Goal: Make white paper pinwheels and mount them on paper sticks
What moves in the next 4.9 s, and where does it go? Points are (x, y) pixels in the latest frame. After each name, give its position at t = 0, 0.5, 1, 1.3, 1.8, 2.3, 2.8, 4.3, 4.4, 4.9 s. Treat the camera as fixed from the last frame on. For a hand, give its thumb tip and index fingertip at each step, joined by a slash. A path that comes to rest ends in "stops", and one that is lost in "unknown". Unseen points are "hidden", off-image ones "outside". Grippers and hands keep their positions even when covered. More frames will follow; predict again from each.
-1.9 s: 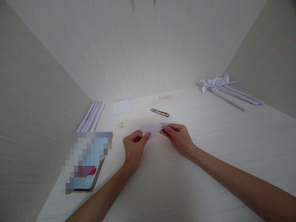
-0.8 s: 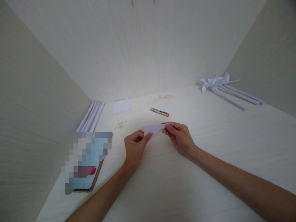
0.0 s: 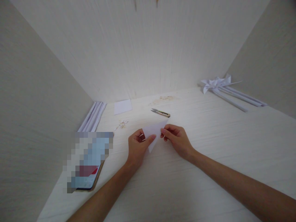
folded white paper triangle: (154, 132) (160, 135) (156, 129) (155, 130) (156, 130) (154, 136) (153, 138) (153, 133) stops
left hand: (156, 136)/(152, 134) (154, 134)/(154, 140) (153, 133)/(154, 135) (151, 132)/(154, 134) (156, 135)/(154, 141) (143, 126)/(146, 123) (145, 127)/(147, 125) (140, 125)/(143, 125) stops
right hand: (160, 130)/(162, 135) (162, 127)/(163, 131) (158, 133)/(158, 135) (158, 134)/(157, 136) (157, 137)/(157, 136) (157, 143)/(156, 141) (156, 144)/(156, 144) (165, 130)/(164, 126) stops

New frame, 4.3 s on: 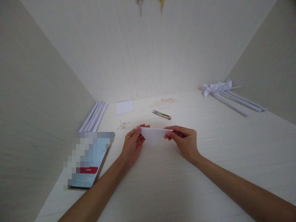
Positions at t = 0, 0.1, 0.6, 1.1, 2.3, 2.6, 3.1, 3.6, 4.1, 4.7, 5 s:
left hand: (141, 126)/(144, 126) (141, 126)/(144, 126) (141, 126)/(144, 126) (141, 126)/(144, 126) (143, 127)/(146, 129) (142, 127)/(145, 129) (146, 128)/(152, 128) (147, 128)/(153, 130) (148, 128)/(152, 130) (151, 131)/(154, 130) (149, 129)/(153, 132)
right hand: (165, 132)/(165, 129) (165, 132)/(165, 129) (166, 131)/(165, 129) (166, 130)/(165, 130) (168, 127)/(169, 132) (167, 127)/(171, 132) (166, 127)/(169, 132) (166, 128)/(169, 133) (164, 129)/(166, 132) (161, 133)/(160, 136) (161, 134)/(160, 137)

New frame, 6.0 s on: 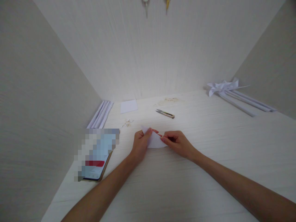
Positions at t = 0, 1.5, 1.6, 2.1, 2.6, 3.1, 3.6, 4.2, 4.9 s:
folded white paper triangle: (154, 140) (148, 140) (148, 140) (151, 132) (138, 130) (160, 131) (146, 124) (142, 123) (141, 121)
small thread snips: (166, 113) (166, 113) (166, 113) (166, 113) (166, 113) (166, 113) (167, 114) (163, 110) (158, 129)
left hand: (154, 128)/(157, 132) (139, 124)/(143, 131) (137, 125)/(142, 131) (152, 128)/(151, 131) (142, 126)/(143, 131) (160, 135)/(158, 131) (146, 126)/(146, 128) (141, 125)/(144, 126) (145, 125)/(145, 125)
right hand: (161, 138)/(169, 145) (162, 138)/(167, 146) (162, 139)/(167, 147) (165, 134)/(170, 142) (168, 130)/(169, 138) (162, 134)/(165, 137) (170, 117)/(172, 120) (166, 111)/(165, 115) (157, 128)/(155, 133)

